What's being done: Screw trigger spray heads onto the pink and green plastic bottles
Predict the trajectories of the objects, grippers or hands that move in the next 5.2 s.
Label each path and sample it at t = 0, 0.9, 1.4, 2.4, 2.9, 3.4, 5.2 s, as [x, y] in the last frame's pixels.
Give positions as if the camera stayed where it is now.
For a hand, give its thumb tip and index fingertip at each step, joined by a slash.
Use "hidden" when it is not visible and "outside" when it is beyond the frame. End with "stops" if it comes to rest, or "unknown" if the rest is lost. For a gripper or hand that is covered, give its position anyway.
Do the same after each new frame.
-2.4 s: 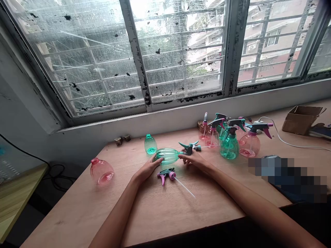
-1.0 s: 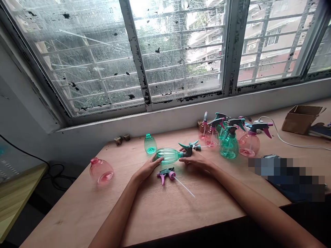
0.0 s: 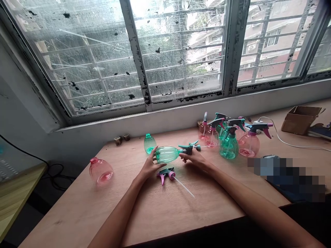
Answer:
green plastic bottle: [168, 154] [171, 156] [165, 151] [186, 155] [198, 148] [212, 145] [214, 145]
teal and grey trigger spray head: [188, 149] [192, 147] [184, 143] [185, 137] [199, 130] [212, 125] [214, 123]
left hand: [165, 160]/[163, 149] [168, 160]/[165, 149] [165, 157]/[159, 146] [171, 166]/[171, 158] [170, 166]/[170, 158] [165, 162]/[165, 155] [162, 160]/[162, 155]
right hand: [178, 154]/[178, 152] [184, 147]/[184, 152] [179, 155]/[177, 157] [183, 151]/[183, 148] [194, 141]/[198, 136] [195, 139]/[212, 129] [203, 137]/[213, 126]

